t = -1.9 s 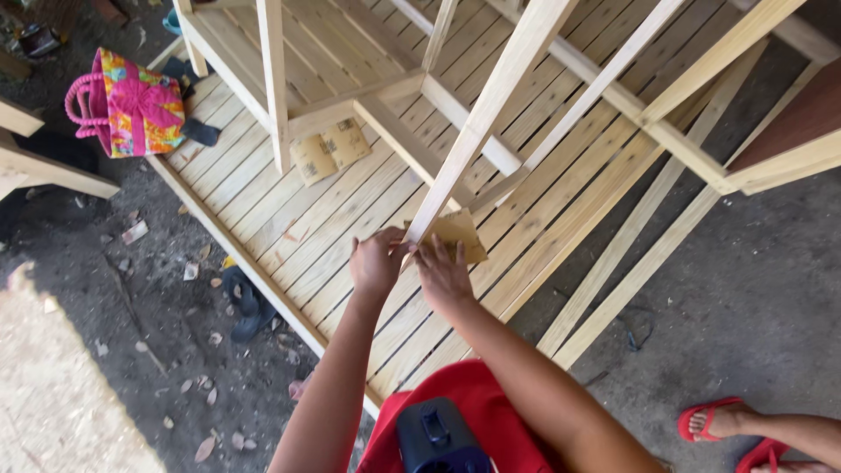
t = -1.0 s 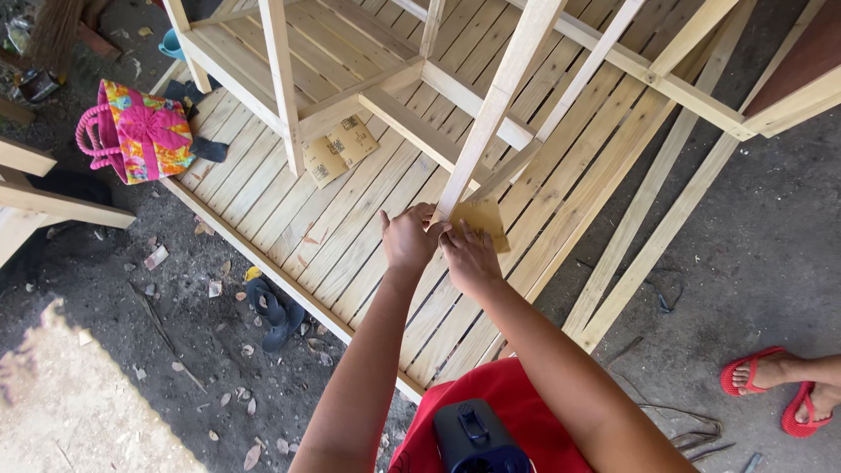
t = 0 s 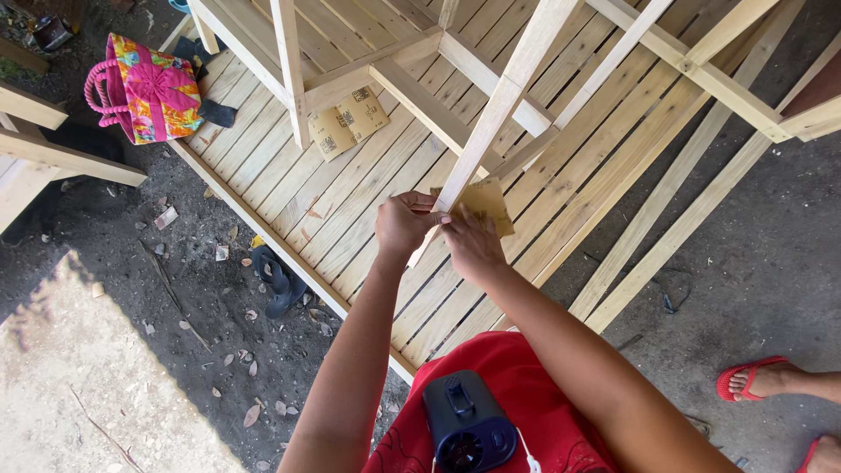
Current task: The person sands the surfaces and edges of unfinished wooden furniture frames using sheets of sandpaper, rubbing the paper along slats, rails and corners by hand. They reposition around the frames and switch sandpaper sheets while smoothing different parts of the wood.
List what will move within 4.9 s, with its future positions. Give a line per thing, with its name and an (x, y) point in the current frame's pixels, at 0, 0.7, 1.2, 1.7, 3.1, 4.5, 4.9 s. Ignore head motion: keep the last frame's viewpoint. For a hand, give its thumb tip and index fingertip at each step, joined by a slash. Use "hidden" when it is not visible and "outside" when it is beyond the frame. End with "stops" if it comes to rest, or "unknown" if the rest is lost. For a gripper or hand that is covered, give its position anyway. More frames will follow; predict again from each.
sandpaper sheet, dark grey with tan back: (478, 206) (489, 188) (486, 194) (497, 200) (578, 1) (540, 89) (548, 78)
left hand: (448, 220)/(432, 205) (447, 219)/(431, 206) (445, 221)/(428, 208) (445, 222)/(430, 209) (517, 98)/(441, 16) (514, 110)/(517, 30) (514, 117)/(507, 35)
right hand: (457, 240)/(445, 220) (462, 219)/(456, 200) (466, 226)/(454, 197) (473, 216)/(466, 186) (630, 2)/outside (594, 24)/outside (581, 13)/outside

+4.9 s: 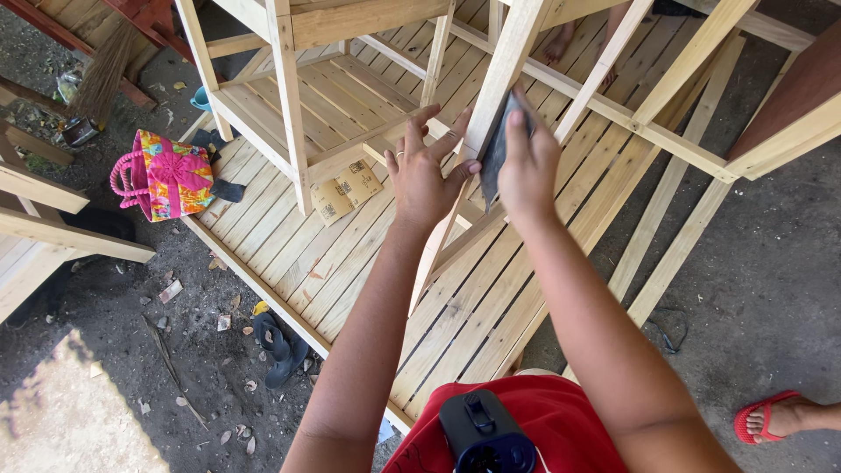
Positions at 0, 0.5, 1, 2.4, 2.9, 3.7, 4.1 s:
sandpaper sheet, dark grey with tan back: (502, 145) (461, 249) (453, 276) (428, 211) (427, 179) (422, 237) (420, 228)
left hand: (481, 176)/(467, 116) (481, 169)/(417, 100) (484, 175)/(423, 107) (418, 149)/(396, 148) (406, 153)/(382, 150) (406, 161)/(383, 158) (409, 158)/(387, 156)
right hand: (517, 98)/(515, 77) (471, 208)/(455, 208) (466, 234)/(451, 232) (429, 163)/(409, 170) (437, 149)/(413, 150) (420, 195)/(402, 193) (415, 200)/(397, 196)

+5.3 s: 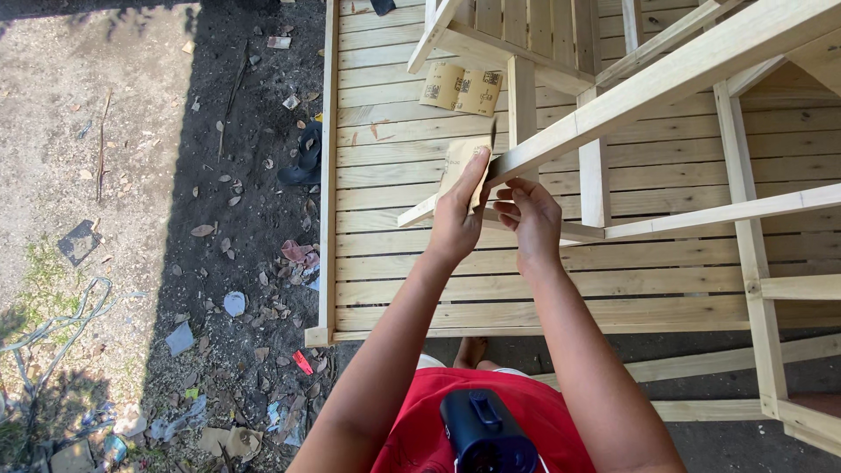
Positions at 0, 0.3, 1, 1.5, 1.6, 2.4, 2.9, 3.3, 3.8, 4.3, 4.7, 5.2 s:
sandpaper sheet, dark grey with tan back: (464, 168) (417, 207) (351, 232) (291, 204) (291, 184) (497, 307) (475, 316) (453, 292) (412, 284) (394, 278) (392, 277) (399, 276)
left hand: (475, 187)/(476, 152) (433, 213)/(433, 190) (341, 236)/(335, 242) (281, 180)/(286, 161) (284, 166)/(286, 144) (438, 259)/(449, 264) (473, 290)/(497, 287) (463, 272)/(473, 277) (452, 271)/(504, 266) (443, 258)/(498, 255) (442, 256)/(496, 258) (447, 260)/(497, 250)
right hand: (520, 193)/(509, 185) (516, 225)/(508, 219) (406, 234)/(416, 218) (299, 203)/(306, 181) (293, 181)/(295, 169) (490, 306)/(504, 308) (444, 301)/(462, 300) (419, 285)/(454, 287) (416, 285)/(425, 275) (401, 265)/(406, 261) (390, 257)/(427, 280) (375, 260)/(420, 279)

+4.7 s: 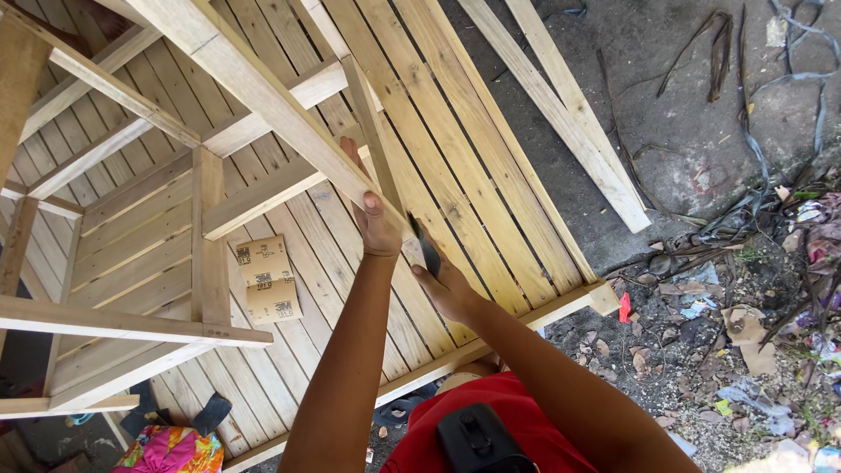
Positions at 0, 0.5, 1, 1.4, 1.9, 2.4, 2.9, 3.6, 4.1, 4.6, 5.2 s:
sandpaper sheet, dark grey with tan back: (427, 250) (428, 248) (412, 245) (420, 226) (423, 223) (433, 247) (448, 257) (435, 228) (449, 246) stops
left hand: (367, 199)/(349, 149) (369, 194)/(339, 153) (363, 191)/(336, 152) (361, 200)/(325, 174) (363, 214)/(334, 172) (358, 201)/(342, 161) (355, 179)/(350, 132) (353, 173)/(373, 132) (407, 223)/(389, 216) (425, 230)/(420, 235) (422, 229)/(419, 233)
right hand: (405, 263)/(411, 211) (425, 282)/(420, 223) (422, 282)/(416, 215) (412, 222)/(405, 199) (411, 220)/(398, 200) (427, 244)/(410, 249) (429, 246)/(417, 247) (427, 237)/(418, 222) (434, 239)/(429, 235) (442, 235)/(438, 243) (446, 233)/(434, 239)

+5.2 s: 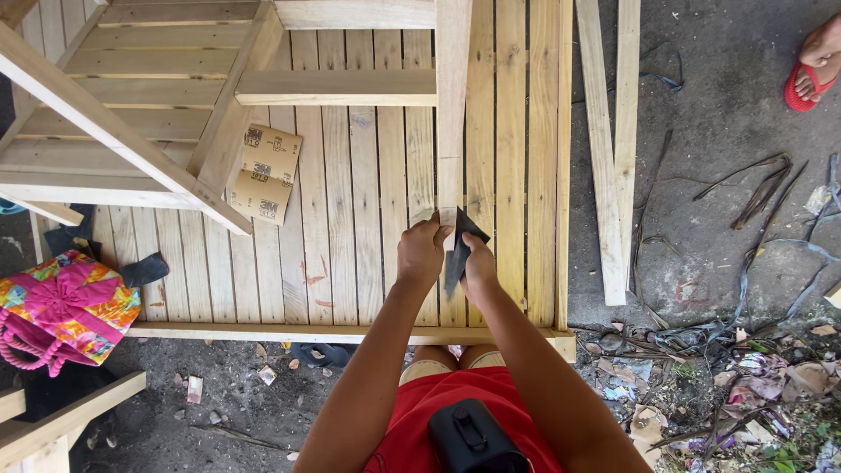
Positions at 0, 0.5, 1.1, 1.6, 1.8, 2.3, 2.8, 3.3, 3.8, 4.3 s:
sandpaper sheet, dark grey with tan back: (461, 244) (464, 255) (458, 251) (470, 247) (492, 194) (430, 292) (417, 198) (452, 242) stops
left hand: (450, 221)/(443, 223) (449, 224)/(444, 219) (449, 228)/(438, 234) (430, 232)/(431, 217) (422, 220)/(430, 213) (421, 215)/(417, 204) (416, 193)/(423, 184) (450, 235)/(474, 229) stops
right hand: (467, 235)/(453, 234) (465, 239)/(453, 237) (463, 228)/(439, 234) (471, 235)/(454, 235) (489, 201)/(473, 182) (429, 274)/(434, 282) (483, 252)/(483, 243) (456, 196)/(493, 176) (452, 202)/(487, 174) (460, 206)/(486, 184)

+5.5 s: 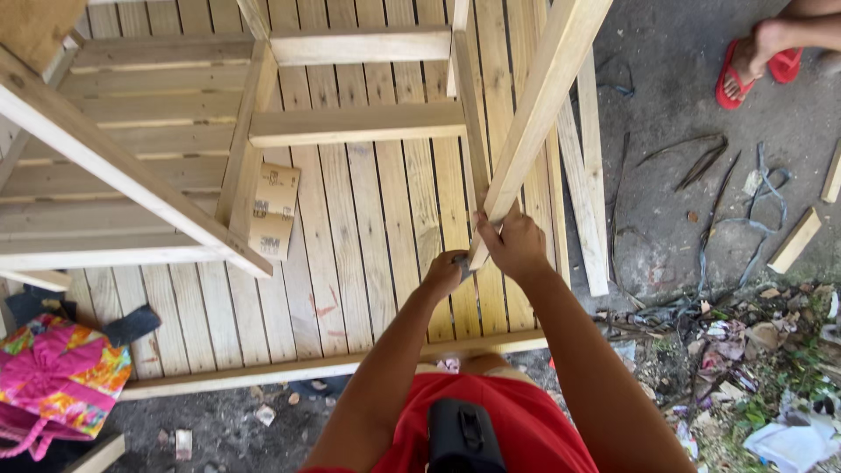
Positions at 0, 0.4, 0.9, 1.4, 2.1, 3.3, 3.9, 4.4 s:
sandpaper sheet, dark grey with tan back: (463, 265) (475, 233) (477, 228) (473, 237) (468, 243) (470, 265) (471, 254) (483, 279)
left hand: (460, 254)/(477, 247) (475, 245)/(483, 232) (474, 224)/(481, 214) (482, 226)/(482, 221) (463, 218)/(480, 236) (460, 230)/(477, 253) (471, 235)/(478, 233) (475, 246)/(479, 245)
right hand: (480, 216)/(490, 192) (479, 211)/(490, 190) (481, 207)/(491, 187) (478, 207)/(490, 185) (477, 216)/(486, 193) (475, 216)/(486, 191) (480, 210)/(493, 182) (485, 204)/(503, 179)

